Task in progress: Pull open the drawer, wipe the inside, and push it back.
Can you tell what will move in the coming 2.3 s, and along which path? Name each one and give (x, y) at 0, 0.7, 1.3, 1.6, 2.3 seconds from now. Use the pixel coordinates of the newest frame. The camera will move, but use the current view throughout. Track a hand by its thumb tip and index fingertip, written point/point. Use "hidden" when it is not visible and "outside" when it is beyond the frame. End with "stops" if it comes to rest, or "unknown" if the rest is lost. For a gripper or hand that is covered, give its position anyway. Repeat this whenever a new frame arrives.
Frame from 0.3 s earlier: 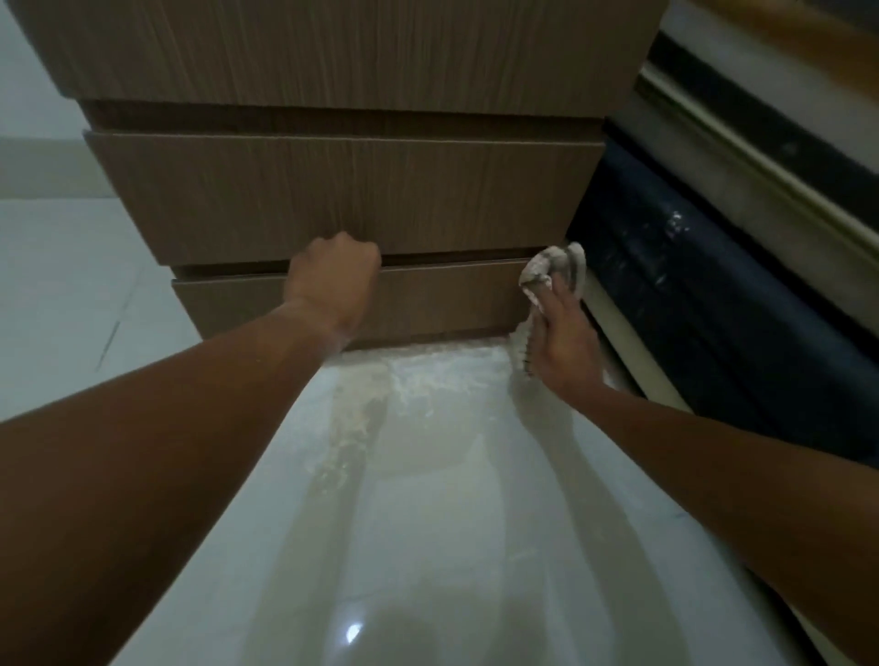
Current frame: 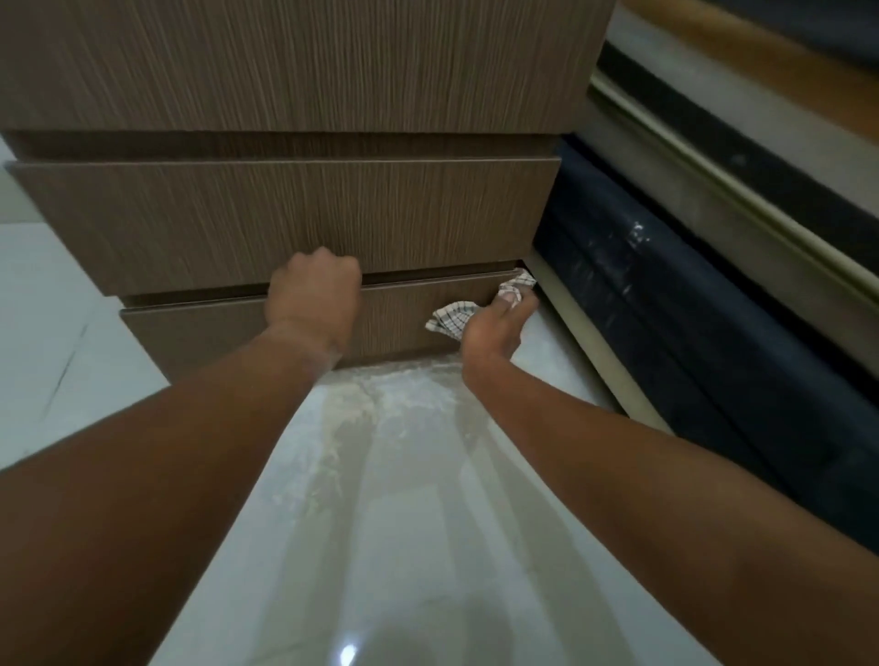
white checkered cloth: (474, 310) (476, 259) outside outside outside
left hand: (320, 285)/(326, 288) (329, 292)/(345, 282) outside outside outside
right hand: (514, 297)/(513, 288) (508, 260)/(507, 264) outside outside outside

